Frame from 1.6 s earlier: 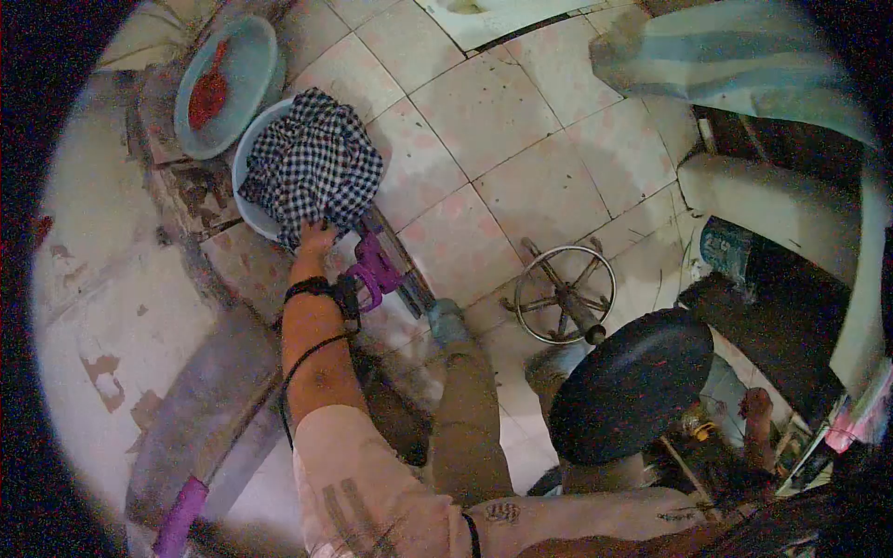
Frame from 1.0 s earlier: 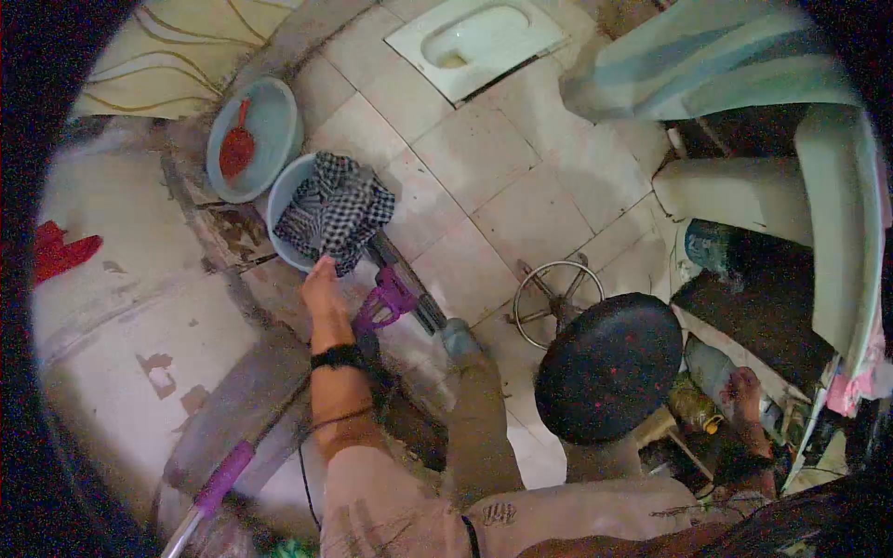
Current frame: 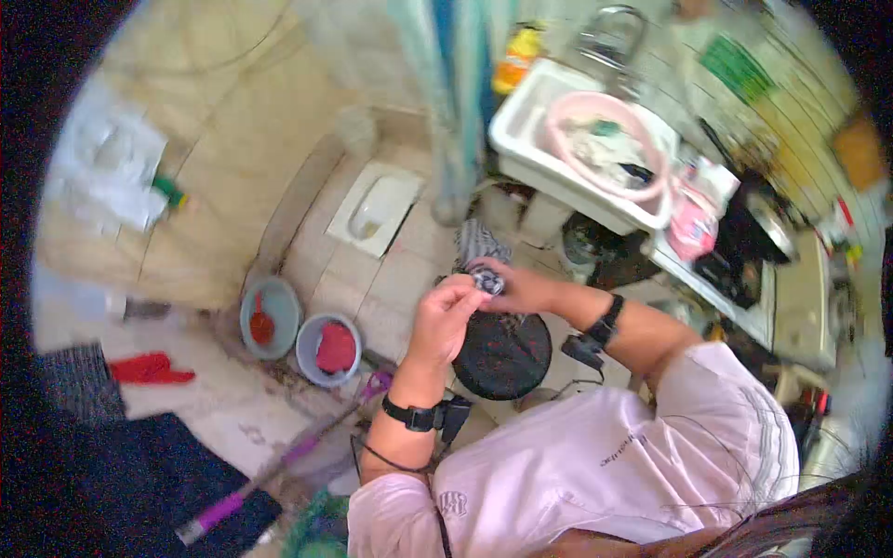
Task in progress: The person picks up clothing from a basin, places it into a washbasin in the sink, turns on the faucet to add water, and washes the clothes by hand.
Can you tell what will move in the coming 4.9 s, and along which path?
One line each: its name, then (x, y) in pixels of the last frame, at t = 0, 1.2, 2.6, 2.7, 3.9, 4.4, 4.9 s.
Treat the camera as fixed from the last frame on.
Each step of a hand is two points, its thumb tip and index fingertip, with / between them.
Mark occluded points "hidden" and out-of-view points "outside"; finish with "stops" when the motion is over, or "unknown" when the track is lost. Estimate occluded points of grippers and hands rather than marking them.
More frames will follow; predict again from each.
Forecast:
black and white checkered garment: (484, 258) (563, 229) (599, 139) (598, 139) (577, 153) (581, 153) (585, 154)
left hand: (478, 296)/(480, 296) (535, 194)/(559, 179) (535, 185)/(532, 180) (528, 189)/(526, 183) (585, 100)/(579, 98) (612, 92)/(608, 90) (601, 81)/(599, 80)
right hand: (487, 301)/(475, 259) (575, 273)/(591, 210) (607, 170)/(613, 176) (610, 172)/(614, 178) (588, 157)/(582, 152) (591, 157)/(586, 153) (596, 155)/(590, 152)

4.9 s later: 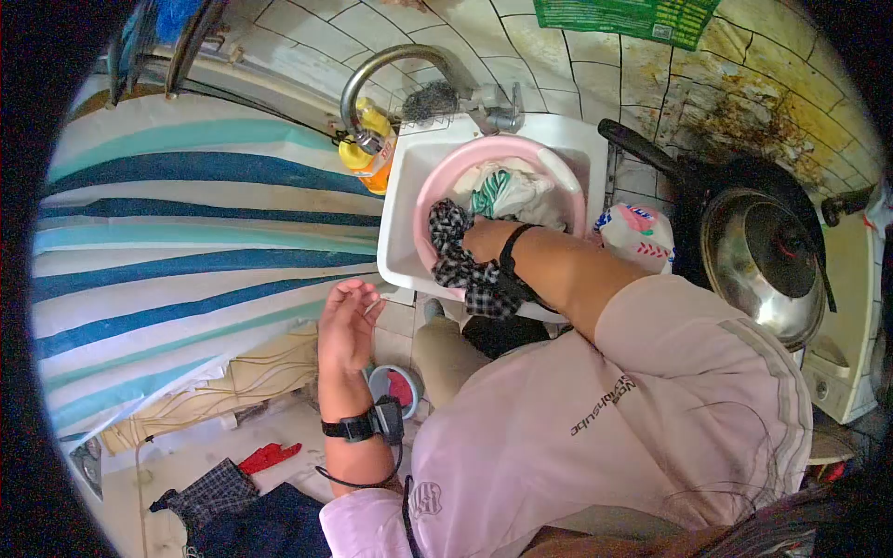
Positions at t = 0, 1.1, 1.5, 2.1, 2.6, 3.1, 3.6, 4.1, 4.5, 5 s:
left hand: (355, 287)/(357, 279) (395, 220)/(400, 215) (423, 222)/(429, 215) (430, 215)/(437, 203) (441, 200)/(448, 189) (437, 180)/(441, 168) (434, 182)/(435, 166) (435, 180)/(438, 167) (444, 186)/(449, 176) (449, 194)/(455, 187)
right hand: (476, 253)/(471, 247) (450, 245)/(453, 238) (455, 242)/(460, 240) (453, 247)/(451, 239) (462, 258)/(458, 251) (459, 261)/(452, 252) (455, 260)/(446, 245) (460, 216)/(468, 198) (444, 280)/(442, 258) (485, 277)/(469, 243)

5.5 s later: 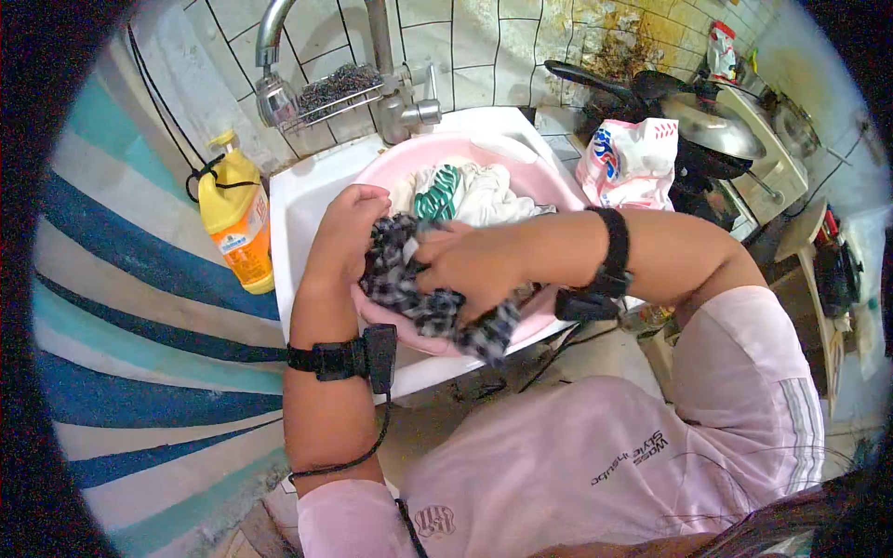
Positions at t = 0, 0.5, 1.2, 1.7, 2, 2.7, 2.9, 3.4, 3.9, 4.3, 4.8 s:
black and white checkered garment: (426, 283) (413, 283) (415, 252) (416, 249) (415, 244) (412, 245) (413, 246) (418, 247) (414, 263) (421, 258) (425, 249)
chrome faucet spray nozzle: (276, 102) (276, 102) (276, 102) (276, 102) (276, 102) (291, 94) (304, 92) stops
left hand: (386, 194)/(387, 193) (374, 189)/(375, 187) (404, 202)/(395, 186) (397, 239)/(397, 204) (376, 221)/(367, 187) (380, 218)/(359, 187) (373, 218)/(360, 181) (380, 211)/(373, 188) (383, 200)/(385, 193) (408, 221)/(402, 197) (398, 228)/(402, 198)
right hand: (455, 312)/(429, 283) (417, 261)/(419, 254) (422, 195)/(415, 158) (453, 128)/(440, 95) (450, 120)/(439, 110) (278, 117)/(312, 98) (297, 109)/(327, 97) (402, 176)/(414, 166) (405, 269)/(396, 218) (414, 236)/(423, 222) (437, 108)/(439, 96)

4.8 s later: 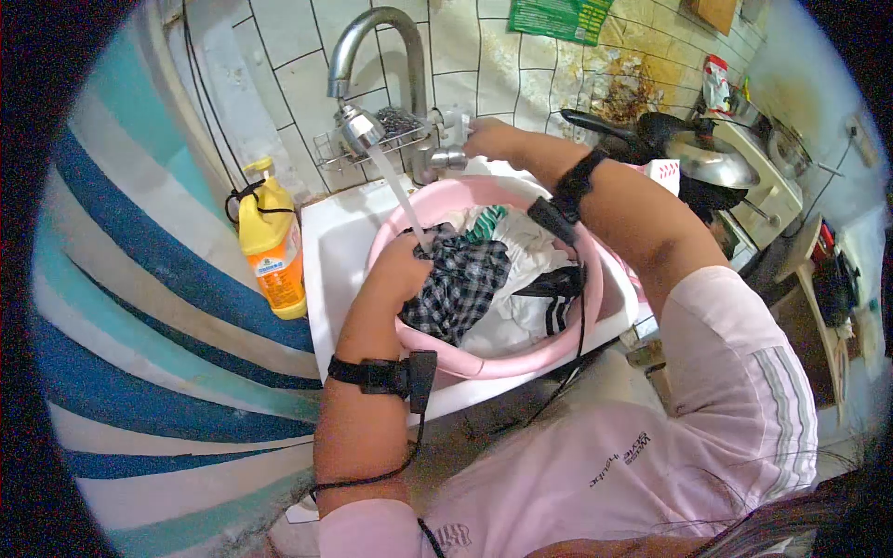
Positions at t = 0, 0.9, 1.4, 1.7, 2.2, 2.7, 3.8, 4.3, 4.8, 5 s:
black and white checkered garment: (453, 283) (453, 275) (456, 272) (456, 283) (437, 293) (437, 293) (440, 298) (445, 283) (436, 274) (433, 285)
white garment with green stripes: (505, 233) (532, 236) (537, 205) (524, 270) hidden hidden hidden hidden hidden hidden
left hand: (431, 262)/(434, 235) (440, 279)/(425, 253) (449, 256)/(434, 255) (448, 229)/(453, 243) (408, 231)/(400, 231) (400, 227)/(398, 226) (400, 220)/(400, 213) (396, 222)/(393, 214) (400, 224)/(398, 216) (403, 222)/(401, 215)
right hand: (465, 152)/(466, 141) (525, 223)/(503, 192) (532, 172)/(521, 132) (507, 252)/(474, 200) (465, 314)/(472, 294) (467, 293)/(466, 276) (449, 312)/(443, 274) (450, 263)/(428, 227) (472, 320)/(417, 272) (434, 305)/(417, 277)

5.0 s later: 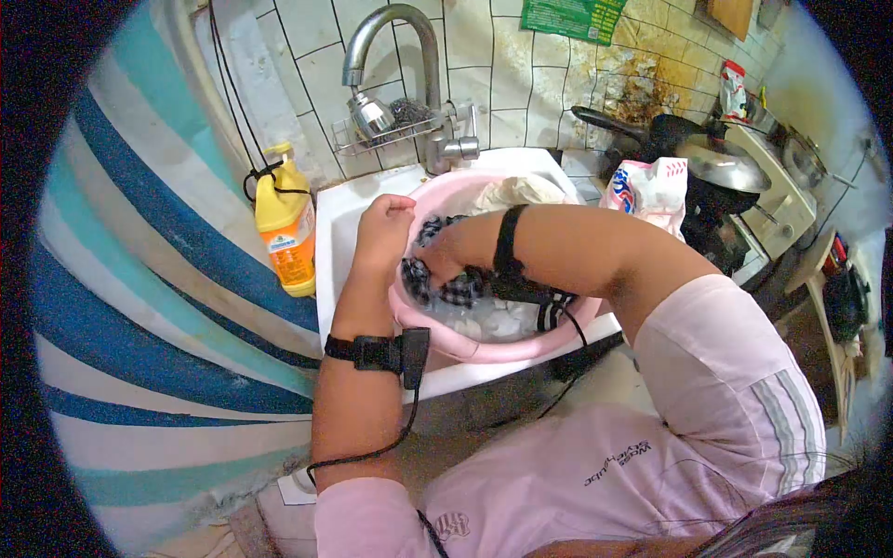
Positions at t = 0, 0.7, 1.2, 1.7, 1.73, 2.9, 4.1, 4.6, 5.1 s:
black and white checkered garment: (440, 272) (447, 269) (439, 271) (437, 271) (439, 270) (443, 276) (469, 260) (450, 250) (468, 244)
left hand: (412, 207)/(411, 201) (424, 216)/(424, 210) (424, 213)/(424, 211) (421, 213)/(422, 211) (421, 213)/(422, 211) (423, 220)/(425, 220) (463, 277)/(457, 246) (406, 200)/(418, 199) (445, 197)/(456, 190)
right hand: (439, 290)/(425, 264) (480, 302)/(431, 256) (446, 296)/(434, 264) (439, 282)/(441, 266) (438, 280)/(441, 266) (454, 290)/(434, 271) (495, 226)/(504, 235) (491, 235)/(487, 220) (480, 246)/(469, 211)

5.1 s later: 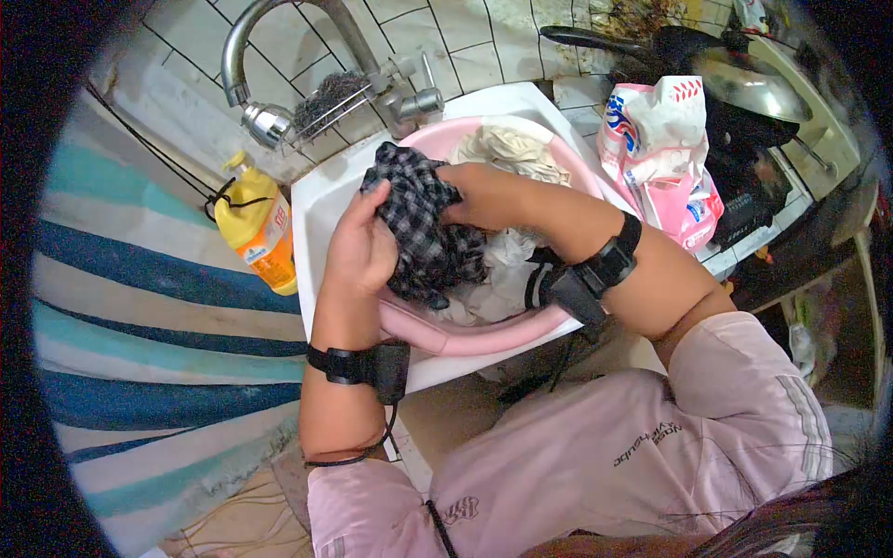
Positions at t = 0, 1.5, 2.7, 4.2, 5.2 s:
black and white checkered garment: (423, 223) (437, 225) (430, 198) (406, 210) (419, 234)
left hand: (381, 178)/(399, 164) (413, 201)/(389, 180) (387, 217)/(346, 161) (362, 211)/(351, 182) (377, 218)/(360, 184)
right hand: (437, 224)/(420, 183) (461, 181)/(443, 134) (461, 136)/(457, 113) (445, 232)/(416, 168) (464, 254)/(436, 217)

